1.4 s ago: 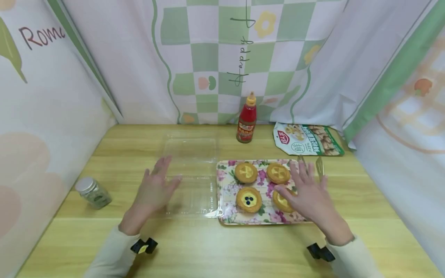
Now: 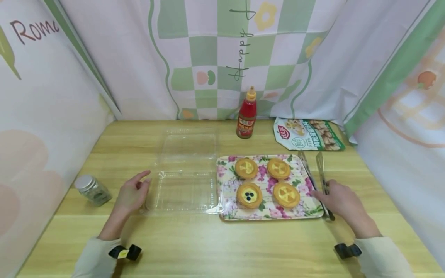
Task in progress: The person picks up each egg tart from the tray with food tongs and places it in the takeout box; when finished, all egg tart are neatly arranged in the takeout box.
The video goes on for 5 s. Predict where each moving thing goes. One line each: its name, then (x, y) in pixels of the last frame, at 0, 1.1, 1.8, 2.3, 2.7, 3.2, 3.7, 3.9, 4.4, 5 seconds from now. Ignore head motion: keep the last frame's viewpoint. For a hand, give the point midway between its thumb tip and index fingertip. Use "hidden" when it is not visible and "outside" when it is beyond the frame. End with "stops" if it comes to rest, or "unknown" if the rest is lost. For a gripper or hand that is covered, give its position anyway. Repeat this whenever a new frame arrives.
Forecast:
metal food tongs: (318, 185) (348, 176) (339, 215) (340, 216) (329, 213) (322, 212) (319, 203) (296, 189) (223, 180) (196, 192)
egg tart with yellow fruit: (286, 195) (286, 195) (286, 195) (286, 195) (285, 194) (284, 192) (283, 184) (267, 176) (195, 176) (168, 197)
right hand: (328, 192) (359, 192) (357, 226) (360, 229) (351, 223) (346, 228) (347, 218) (332, 209) (257, 185) (226, 193)

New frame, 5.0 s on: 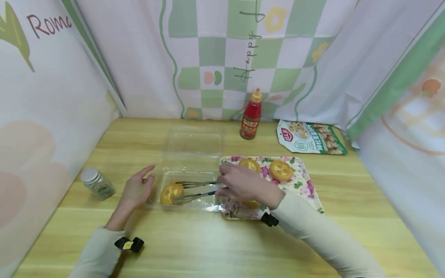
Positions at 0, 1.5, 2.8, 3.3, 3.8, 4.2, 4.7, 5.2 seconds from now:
metal food tongs: (203, 189) (197, 190) (323, 179) (314, 183) (313, 179) (270, 172) (226, 172) (217, 176)
egg tart with yellow fruit: (282, 171) (282, 171) (282, 171) (279, 168) (278, 162) (233, 160) (192, 171) (183, 175)
right hand: (229, 192) (222, 193) (346, 189) (336, 191) (337, 190) (293, 179) (248, 176) (236, 179)

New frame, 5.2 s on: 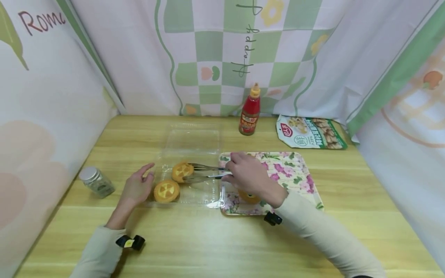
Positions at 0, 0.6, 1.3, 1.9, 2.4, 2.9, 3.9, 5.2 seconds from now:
metal food tongs: (216, 173) (213, 174) (217, 173) (281, 168) (299, 195) (296, 198) (274, 190) (222, 184)
egg tart with blueberries: (250, 195) (250, 195) (250, 195) (250, 195) (250, 195) (250, 195) (234, 182) (191, 192)
right hand: (234, 175) (231, 177) (239, 176) (301, 177) (322, 200) (318, 202) (298, 195) (247, 180)

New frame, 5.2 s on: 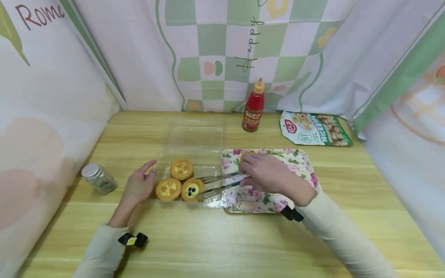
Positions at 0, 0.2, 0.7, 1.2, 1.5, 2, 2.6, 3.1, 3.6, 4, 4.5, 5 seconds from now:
metal food tongs: (225, 182) (224, 182) (225, 180) (225, 180) (225, 181) (230, 180) (275, 163) (294, 168) (284, 168) (277, 165) (249, 164) (239, 165)
egg tart with yellow fruit: (246, 158) (246, 158) (246, 158) (246, 158) (246, 158) (246, 158) (246, 158) (246, 158) (247, 161) (238, 157) (209, 164) (203, 166)
right hand: (250, 179) (250, 179) (251, 178) (249, 178) (247, 179) (253, 178) (297, 169) (318, 175) (309, 174) (303, 171) (273, 166) (262, 164)

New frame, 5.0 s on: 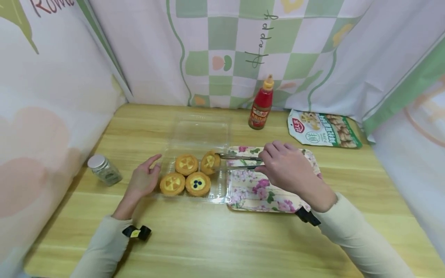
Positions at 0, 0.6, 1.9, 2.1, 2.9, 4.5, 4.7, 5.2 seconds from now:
metal food tongs: (245, 163) (236, 163) (234, 166) (232, 175) (247, 165) hidden (349, 186) (338, 184)
right hand: (268, 163) (259, 166) (259, 168) (255, 175) (270, 169) unknown

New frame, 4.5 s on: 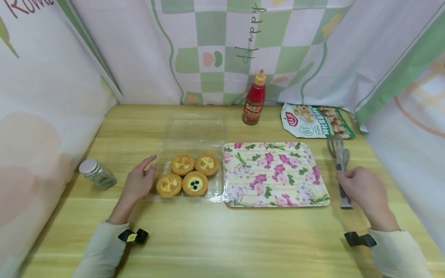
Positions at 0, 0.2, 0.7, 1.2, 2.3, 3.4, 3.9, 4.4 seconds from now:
metal food tongs: hidden (342, 178) (332, 176) (329, 176) stops
clear plastic takeout box: (193, 158) (193, 158) (193, 158) (193, 158) (193, 158) (187, 162) (187, 170) (188, 171)
left hand: (165, 159) (164, 159) (165, 160) (164, 160) (158, 130) (148, 141) (150, 180) (158, 196)

